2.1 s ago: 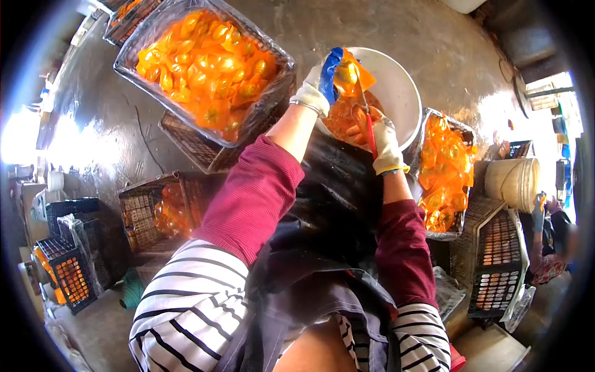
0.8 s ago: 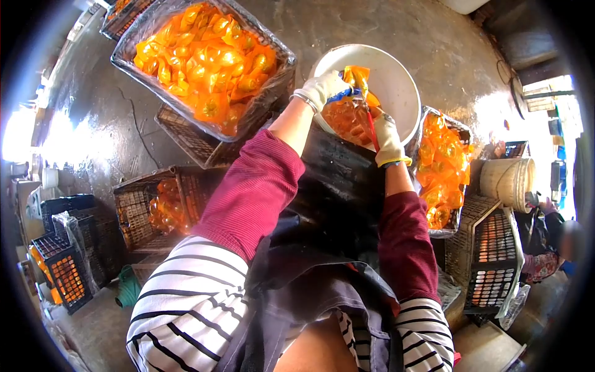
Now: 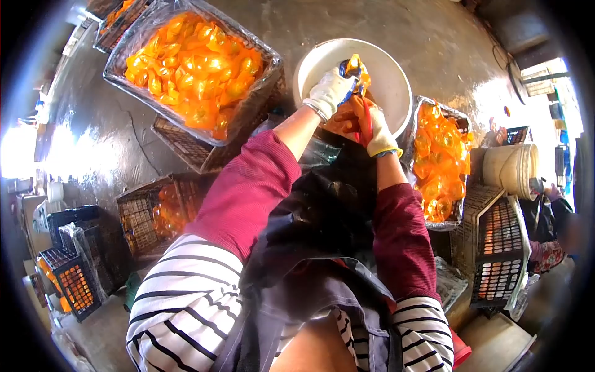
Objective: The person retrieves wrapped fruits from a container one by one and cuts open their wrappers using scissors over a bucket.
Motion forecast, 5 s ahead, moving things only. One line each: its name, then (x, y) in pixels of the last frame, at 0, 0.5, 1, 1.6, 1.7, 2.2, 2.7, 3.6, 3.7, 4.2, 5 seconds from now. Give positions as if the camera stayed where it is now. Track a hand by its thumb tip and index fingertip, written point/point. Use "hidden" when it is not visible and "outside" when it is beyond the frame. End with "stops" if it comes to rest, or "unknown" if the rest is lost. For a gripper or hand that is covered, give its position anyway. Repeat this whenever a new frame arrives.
red-handled scissors: (363, 104) (374, 100) (362, 85) (414, 115) (412, 114) (366, 102) (361, 96) (354, 105) (356, 105) (355, 101) (401, 112)
orange plastic-wrapped fruit: (357, 73) (367, 69) (367, 54) hidden hidden hidden hidden hidden hidden hidden hidden
orange plastic-wrapped fruit: hidden hidden hidden (250, 51) (274, 46) (329, 57) (344, 57) (345, 76) (344, 77) (349, 72) hidden
left hand: (358, 78)/(349, 74) (243, 60)/(230, 55) (252, 60)/(247, 57) (241, 45)/(251, 42) (271, 38)/(282, 35) (317, 35)/(328, 40) (335, 58)/(341, 58) (325, 69)/(320, 66) (326, 66)/(321, 65) (341, 61)/(340, 63) (236, 101)/(245, 83)
right hand: (354, 98)/(348, 102) (365, 90)/(348, 89) (364, 72)/(348, 71) (437, 109)/(419, 91) (438, 109)/(418, 89) (355, 97)/(354, 89) (355, 95)/(350, 93) (350, 101)/(351, 93) (350, 103)/(349, 100) (350, 96)/(344, 99) (425, 104)/(402, 87)

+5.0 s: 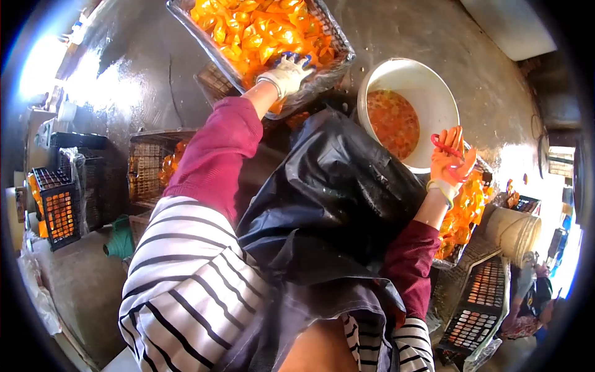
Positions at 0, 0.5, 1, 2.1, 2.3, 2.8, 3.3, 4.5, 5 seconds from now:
red-handled scissors: (452, 152) (440, 136) (416, 131) (410, 126) (412, 126) (417, 127) (422, 130) (441, 147) (442, 145)
orange plastic-wrapped fruit: hidden (291, 44) (388, 64) (411, 85) (408, 83) (416, 87) (423, 92) hidden hidden
left hand: (299, 80)/(313, 66) (284, 32)/(298, 30) (396, 63)/(398, 60) (418, 99)/(411, 103) (411, 101)/(407, 97) (410, 94)/(404, 94) (424, 95)/(418, 97) (280, 101)/(277, 97) (251, 34)/(257, 29)
right hand: (475, 153)/(460, 130) (450, 124)/(437, 113) (409, 126)/(402, 123) (403, 116)/(398, 116) (406, 119)/(400, 123) (410, 117)/(403, 117) (416, 120)/(409, 120) (462, 137)/(447, 122) (454, 133)/(440, 122)

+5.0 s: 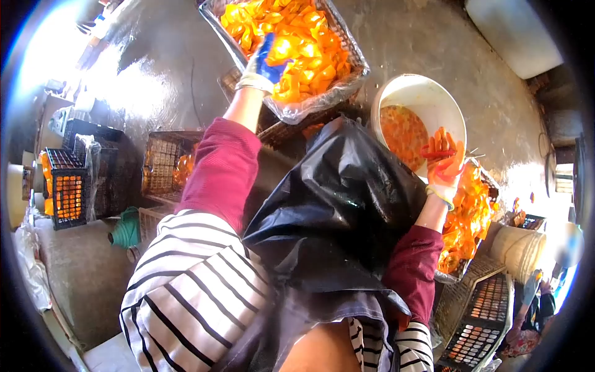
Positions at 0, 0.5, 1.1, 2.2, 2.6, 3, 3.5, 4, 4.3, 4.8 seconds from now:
red-handled scissors: (448, 154) (420, 138) (423, 135) (419, 135) (424, 134) (426, 138) (457, 168) (452, 164) (449, 159) (421, 143)
orange plastic-wrapped fruit: (282, 51) (417, 89) (425, 104) (416, 108) (426, 103) (429, 107) hidden hidden hidden hidden
orange plastic-wrapped fruit: hidden hidden hidden hidden hidden hidden hidden hidden (286, 61) (406, 92)
left hand: (277, 44)/(282, 40) (412, 78)/(411, 80) (411, 112)/(410, 110) (405, 92)/(402, 90) (429, 99)/(423, 103) (426, 104)/(421, 100) (307, 87)/(289, 74) (293, 83)/(289, 82) (278, 44)/(282, 45) (407, 78)/(406, 78)
right hand: (459, 142)/(446, 132) (413, 134)/(410, 129) (417, 130)/(416, 126) (412, 133)/(409, 133) (420, 129)/(413, 128) (428, 138)/(422, 135) (479, 167)/(466, 153) (473, 157)/(460, 142) (464, 150)/(451, 139) (414, 137)/(410, 133)

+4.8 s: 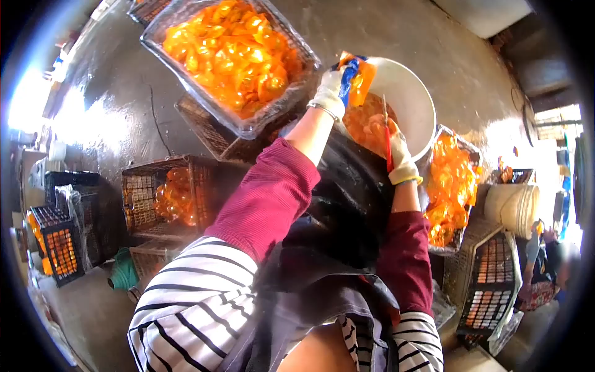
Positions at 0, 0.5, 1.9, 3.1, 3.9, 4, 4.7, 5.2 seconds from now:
red-handled scissors: (387, 126) (384, 127) (387, 124) (390, 125) (429, 143) (427, 138) (397, 130) (384, 127)
orange plastic-wrapped fruit: (360, 79) (367, 84) (384, 93) (382, 87) hidden hidden hidden hidden
orange plastic-wrapped fruit: hidden hidden hidden hidden hidden hidden (360, 71) (372, 89)
left hand: (358, 64)/(358, 64) (368, 68)/(370, 71) (362, 87)/(358, 88) (376, 85)/(368, 92) (280, 86)/(286, 78) (283, 81)/(285, 73) (362, 63)/(362, 70) (374, 64)/(382, 72)
right hand: (378, 123)/(373, 119) (374, 124)/(373, 119) (380, 116)/(379, 115) (384, 123)/(386, 122) (449, 133)/(434, 118) (446, 130)/(431, 118) (390, 123)/(383, 118) (374, 127)/(374, 123)

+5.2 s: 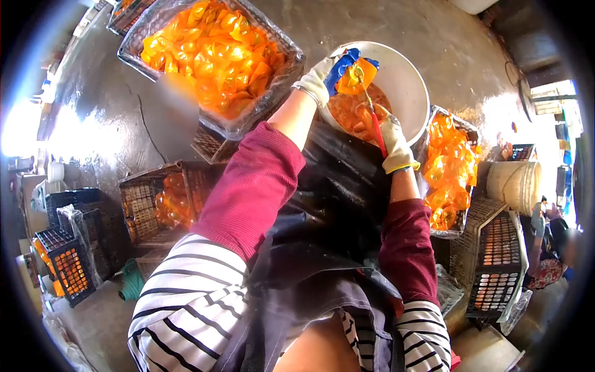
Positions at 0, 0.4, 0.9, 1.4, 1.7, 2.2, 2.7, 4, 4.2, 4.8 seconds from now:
red-handled scissors: (373, 113) (373, 111) (382, 106) (379, 107) (381, 106) (378, 109) (388, 109) (382, 118) (376, 109) (377, 106)
orange plastic-wrapped fruit: (356, 75) (368, 80) (370, 74) (367, 70) (374, 71) (371, 73) (372, 71) hidden hidden hidden
orange plastic-wrapped fruit: hidden hidden hidden hidden hidden hidden hidden (331, 49) (356, 62) (375, 67)
left hand: (355, 50)/(366, 57) (368, 80)/(363, 82) (361, 77)/(362, 78) (358, 66)/(351, 64) (368, 63)/(367, 65) (365, 62)/(369, 65) (364, 66)/(359, 59) (322, 36)/(329, 43) (353, 46)/(349, 49) (363, 63)/(370, 70)
right hand: (362, 115)/(362, 110) (363, 109)/(368, 105) (371, 106)/(368, 104) (369, 105)/(367, 104) (371, 102)/(366, 102) (371, 104)/(367, 104) (387, 111)/(390, 105) (376, 109)/(367, 105) (364, 112)/(362, 108) (364, 106)/(364, 100)

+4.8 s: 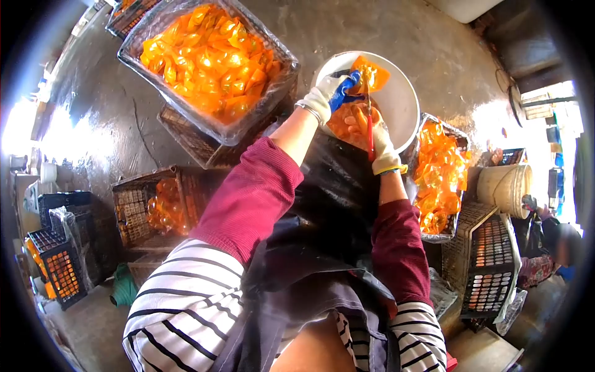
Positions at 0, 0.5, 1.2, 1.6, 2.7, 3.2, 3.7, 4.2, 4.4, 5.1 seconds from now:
red-handled scissors: (369, 113) (369, 115) (374, 114) (375, 116) (395, 123) (397, 119) (384, 118) (378, 119) (378, 119) (395, 96)
orange plastic-wrapped fruit: hidden hidden hidden hidden (232, 86) (147, 167) hidden hidden hidden (369, 66)
left hand: (357, 72)/(363, 78) (365, 88)/(363, 85) (352, 81)/(351, 83) (364, 79)/(363, 77) (233, 77)/(232, 77) (151, 165)/(147, 163) (183, 208)/(183, 213) (182, 209)/(179, 210) (180, 209)/(177, 211) (372, 69)/(369, 58)
right hand: (356, 113)/(357, 108) (360, 110)/(357, 110) (365, 109)/(359, 112) (369, 105)/(360, 108) (400, 109)/(386, 104) (395, 111)/(384, 106) (385, 117)/(373, 118) (381, 116)/(368, 112) (380, 115)/(367, 112) (387, 100)/(375, 89)

